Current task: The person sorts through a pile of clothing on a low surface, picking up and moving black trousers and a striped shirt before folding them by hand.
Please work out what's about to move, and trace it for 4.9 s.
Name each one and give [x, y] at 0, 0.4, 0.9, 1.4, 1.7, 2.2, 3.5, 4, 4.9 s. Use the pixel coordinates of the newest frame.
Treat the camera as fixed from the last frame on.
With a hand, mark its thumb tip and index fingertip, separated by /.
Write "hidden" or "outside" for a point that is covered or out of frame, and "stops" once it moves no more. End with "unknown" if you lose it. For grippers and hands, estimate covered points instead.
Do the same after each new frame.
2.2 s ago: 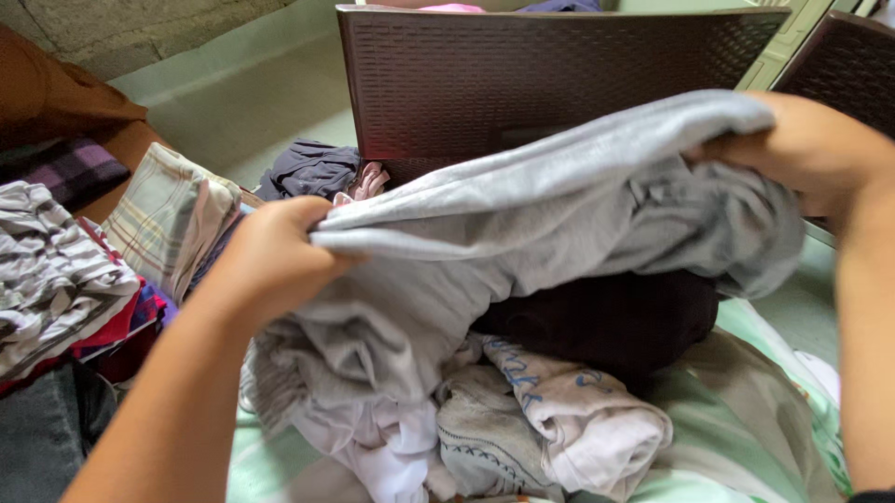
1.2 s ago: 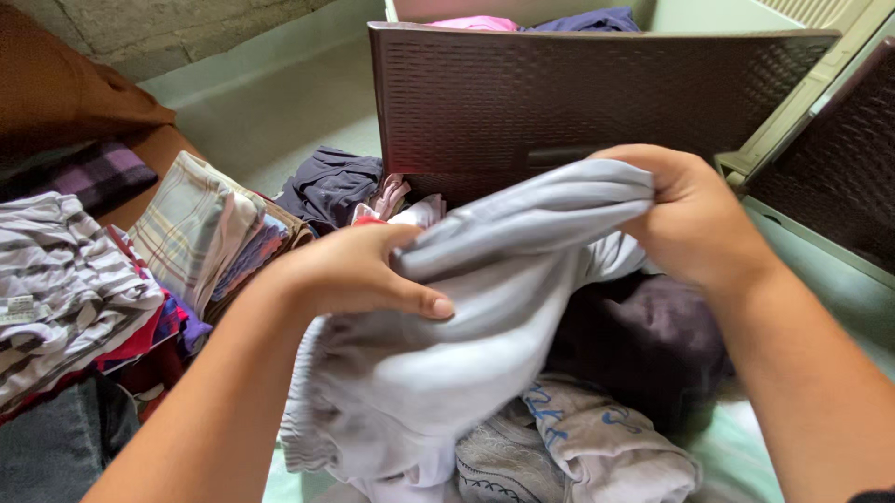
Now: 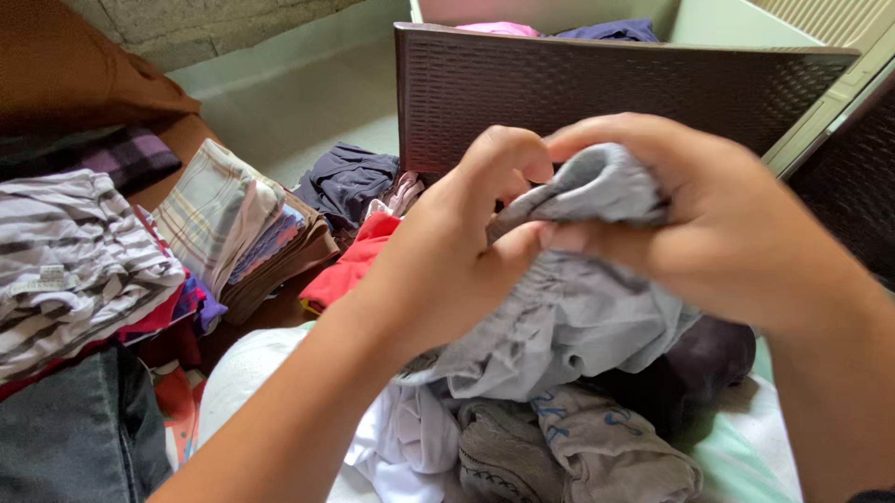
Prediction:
light gray sweatpants: [573, 286] [578, 225] [589, 196] [562, 180] [544, 223] [559, 204] [358, 165] [351, 169] [531, 331]
left hand: [549, 235]/[535, 171] [460, 265]/[462, 198] [444, 169]/[432, 144] [458, 41]/[450, 52] [557, 57]/[565, 73] [530, 94]/[512, 120] [148, 47]/outside outside [328, 263]/[331, 274]
right hand: [570, 247]/[562, 172] [681, 72]/[686, 39] [767, 64]/[767, 33] [661, 12]/[668, 21] [529, 147]/[602, 68] [588, 150]/[660, 97] [503, 187]/[486, 165] [648, 210]/[615, 190] [688, 313]/[676, 294]

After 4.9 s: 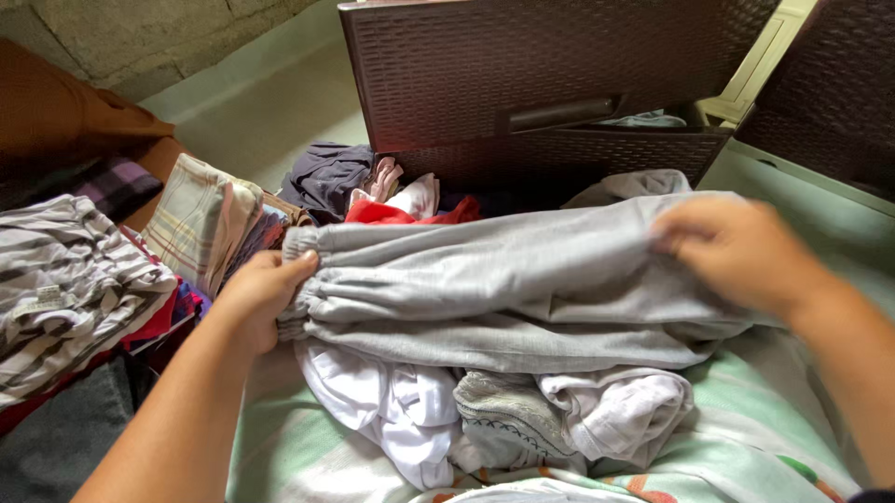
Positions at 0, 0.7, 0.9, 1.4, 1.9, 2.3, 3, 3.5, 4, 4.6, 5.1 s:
light gray sweatpants: [517, 286] [544, 281] [536, 281] [537, 279] [550, 280] [559, 280] [473, 237] [477, 222] [492, 206] [500, 257] [512, 243]
left hand: [315, 251]/[321, 262] [425, 283]/[433, 248] [423, 294]/[430, 257] [406, 280]/[418, 233] [476, 315]/[457, 264] [548, 269]/[565, 234] [328, 163]/[347, 143] [309, 188]/[331, 166] [376, 229]/[368, 175] [314, 262]/[322, 238] [546, 308]/[552, 232]
right hand: [665, 245]/[653, 230] [703, 214]/[683, 199] [696, 268]/[671, 235] [693, 220]/[690, 208] [647, 364]/[633, 321] [636, 274]/[628, 239] [738, 95]/[735, 96] [664, 130]/[652, 111] [701, 83]/[694, 53] [683, 290]/[661, 268] [624, 295]/[610, 266]

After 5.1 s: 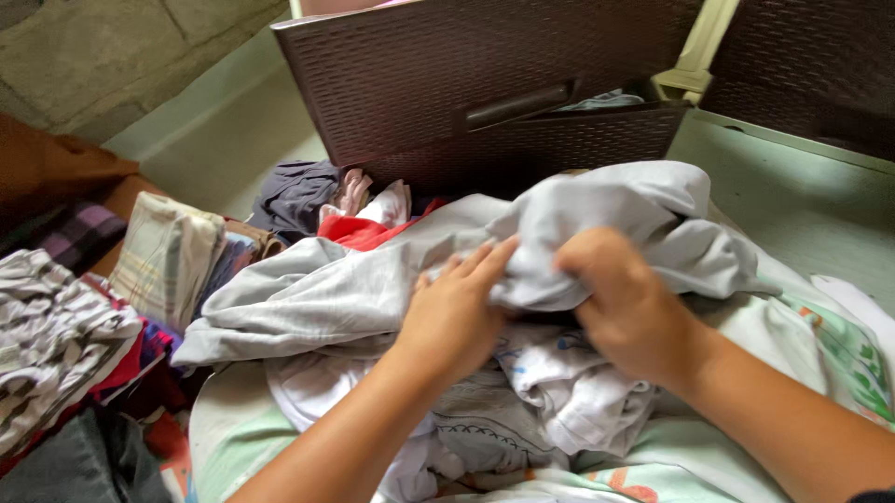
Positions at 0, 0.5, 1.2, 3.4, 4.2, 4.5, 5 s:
light gray sweatpants: [468, 251] [466, 283] [486, 282] [586, 276] [398, 283] [403, 283] [397, 287]
left hand: [509, 312]/[508, 236] [425, 367]/[446, 329] [497, 349]/[467, 297] [611, 332]/[590, 260] [253, 260]/[267, 257] [266, 290]/[237, 281] [209, 287]/[201, 291]
right hand: [583, 292]/[563, 265] [672, 324]/[657, 303] [747, 191]/[771, 173] [891, 100]/outside [431, 311]/[415, 278] [427, 353]/[414, 302] [421, 349]/[406, 322]

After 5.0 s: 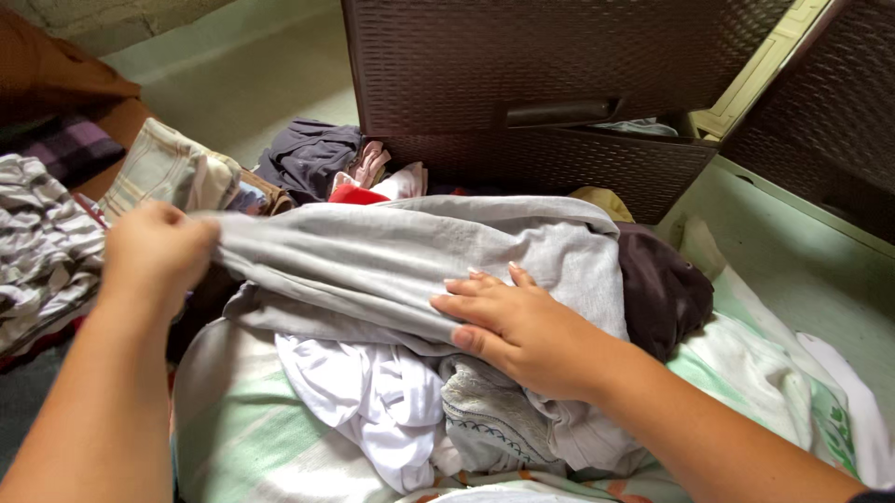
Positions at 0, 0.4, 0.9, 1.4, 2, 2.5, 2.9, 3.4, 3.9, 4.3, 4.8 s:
light gray sweatpants: [427, 265] [460, 279] [511, 258] [559, 297] [614, 289] [626, 282] [478, 247] [437, 250] [443, 222] [424, 195] [409, 127]
left hand: [219, 230]/[207, 233] [365, 222]/[355, 198] [448, 252]/[423, 203] [697, 204]/[665, 196] [657, 235]/[657, 191] [559, 296]/[548, 241] [319, 111]/[445, 163] [371, 239]/[361, 204] [480, 316]/[511, 254] [341, 203]/[353, 158] [246, 12]/outside
right hand: [458, 335]/[439, 304] [582, 241]/[616, 225] [673, 206]/[656, 189] [682, 256]/[688, 210] [808, 269]/[789, 252] [829, 256]/[782, 199] [501, 176]/[502, 118] [522, 194]/[522, 167] [547, 148]/[532, 139] [512, 178]/[493, 128] [516, 126]/[497, 60]

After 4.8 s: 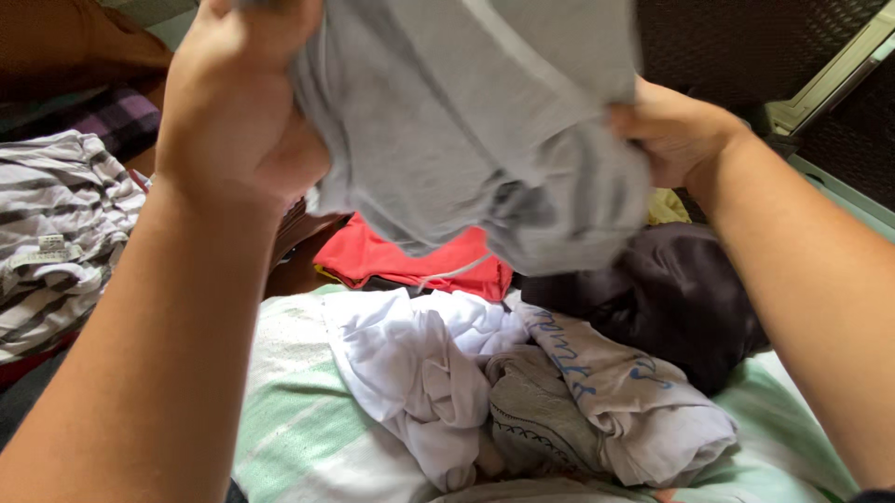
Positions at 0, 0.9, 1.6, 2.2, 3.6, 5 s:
light gray sweatpants: [468, 126] [586, 273] [623, 232] [613, 227] [538, 229] [533, 170]
left hand: outside [510, 222]/[497, 197] [588, 318]/[602, 223] [589, 314]/[652, 229] [465, 107]/[501, 117] [416, 136]/[429, 114]
right hand: [582, 126]/[559, 52] [714, 258]/[663, 181] [747, 144]/[739, 98] [755, 152]/[729, 134] [608, 320]/[592, 233] [642, 88]/[634, 72]

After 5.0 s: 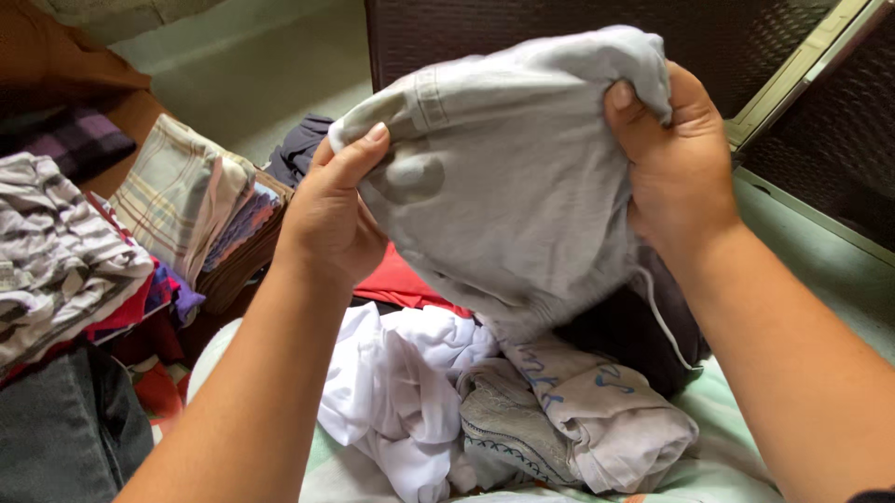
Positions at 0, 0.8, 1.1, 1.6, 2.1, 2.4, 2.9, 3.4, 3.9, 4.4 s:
light gray sweatpants: [503, 182] [594, 248] [530, 46] [515, 262] [484, 258] [514, 256] [531, 258] [535, 259] [554, 271] [486, 270]
left hand: [387, 147]/[400, 125] [530, 254]/[527, 169] outside [392, 313]/[436, 262] [411, 309]/[444, 284] [400, 295]/[432, 264] [404, 299]/[430, 280] [512, 333]/[515, 290] [528, 364]/[551, 329] [304, 214]/[274, 241]
right hand: [605, 104]/[598, 89] [627, 184]/[608, 183] outside [767, 313]/[742, 292] [572, 229]/[510, 212] [606, 221]/[599, 195] [710, 271]/[691, 261] [633, 206]/[642, 196] [766, 216]/[777, 224] [515, 269]/[515, 250]

